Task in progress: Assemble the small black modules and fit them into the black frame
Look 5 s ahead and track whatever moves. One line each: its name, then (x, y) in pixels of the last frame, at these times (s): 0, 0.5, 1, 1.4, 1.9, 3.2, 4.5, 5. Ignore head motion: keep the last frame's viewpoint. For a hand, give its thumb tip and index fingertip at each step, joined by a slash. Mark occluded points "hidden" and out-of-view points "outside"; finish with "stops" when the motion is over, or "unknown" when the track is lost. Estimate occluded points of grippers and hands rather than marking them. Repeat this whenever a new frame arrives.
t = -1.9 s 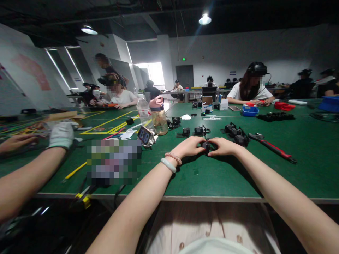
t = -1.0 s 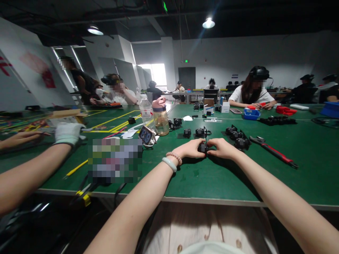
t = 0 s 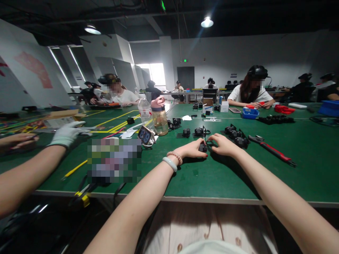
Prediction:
thin black frame: (210, 144) (211, 143) (211, 143) (209, 142) (205, 142) stops
left hand: (206, 157)/(207, 146) (206, 157)/(206, 145) (206, 157)/(206, 146) (206, 157)/(206, 146) (205, 156)/(206, 146) (205, 151)/(207, 140) stops
right hand: (213, 148)/(209, 142) (209, 148)/(209, 141) (210, 146)/(208, 141) (210, 145)/(207, 139) (208, 146)/(206, 139) (207, 148)/(203, 136) (207, 147)/(204, 139) (207, 147)/(204, 139)

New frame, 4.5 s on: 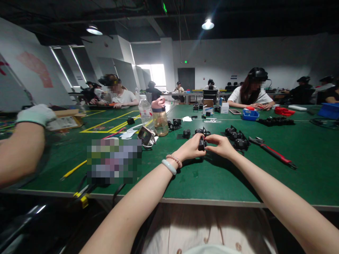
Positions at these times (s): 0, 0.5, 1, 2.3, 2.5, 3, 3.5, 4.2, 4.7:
small black module: (201, 145) (201, 145) (202, 145) (204, 146) (204, 146) (204, 145) (207, 147) (208, 149) (210, 150)
thin black frame: (204, 143) (204, 143) (204, 143) (207, 144) (207, 144) (207, 143) (209, 145) (211, 147) (213, 149)
left hand: (205, 152)/(206, 139) (205, 152)/(207, 139) (205, 152)/(207, 139) (209, 154)/(209, 142) (209, 154)/(210, 142) (209, 153)/(209, 139) (211, 155)/(213, 140) (210, 156)/(214, 142) (209, 157)/(217, 143)
right hand: (207, 148)/(205, 140) (207, 148)/(205, 140) (207, 146)/(204, 141) (209, 140)/(210, 146) (209, 140)/(210, 146) (212, 136)/(208, 133) (215, 134)/(211, 126) (217, 130)/(206, 129) (219, 131)/(205, 132)

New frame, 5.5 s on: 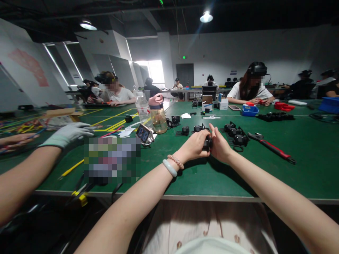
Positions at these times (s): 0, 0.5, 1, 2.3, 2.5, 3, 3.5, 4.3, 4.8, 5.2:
small black module: (206, 145) (209, 147) (204, 141) (200, 141) stops
thin black frame: (209, 143) (211, 146) (206, 139) (203, 138) stops
left hand: (209, 152)/(212, 138) (208, 154)/(215, 139) (208, 149)/(209, 134) (205, 148)/(205, 133) (204, 148)/(205, 133) stops
right hand: (216, 127)/(207, 124) (217, 127)/(202, 133) (214, 128)/(207, 124) (207, 141)/(204, 134) (206, 141)/(204, 135) (207, 139)/(205, 141) (208, 138)/(207, 143) (207, 147)/(205, 136) stops

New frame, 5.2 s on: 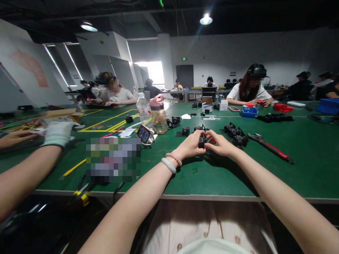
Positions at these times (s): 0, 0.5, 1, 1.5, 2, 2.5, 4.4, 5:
left hand: (205, 150)/(207, 136) (205, 150)/(207, 136) (206, 151)/(208, 137) (206, 153)/(209, 140) (207, 155)/(204, 144) (207, 154)/(205, 141) unknown
right hand: (207, 146)/(204, 138) (206, 143)/(203, 138) (207, 141)/(205, 142) (207, 143)/(208, 147) (206, 141)/(208, 147) (209, 150)/(202, 141) stops

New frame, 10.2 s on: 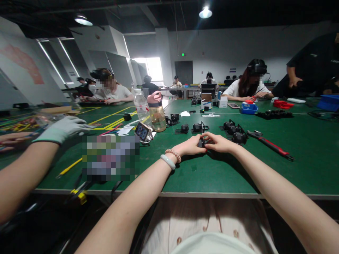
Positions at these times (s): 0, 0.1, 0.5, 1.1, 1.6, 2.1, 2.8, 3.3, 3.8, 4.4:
right hand: (207, 147)/(201, 138) (207, 146)/(201, 138) (207, 145)/(201, 138) (207, 141)/(201, 138) (207, 146)/(201, 138) (208, 147)/(201, 138) (207, 144)/(201, 138) (207, 142)/(201, 138) (205, 140)/(200, 138) (205, 139)/(200, 138)

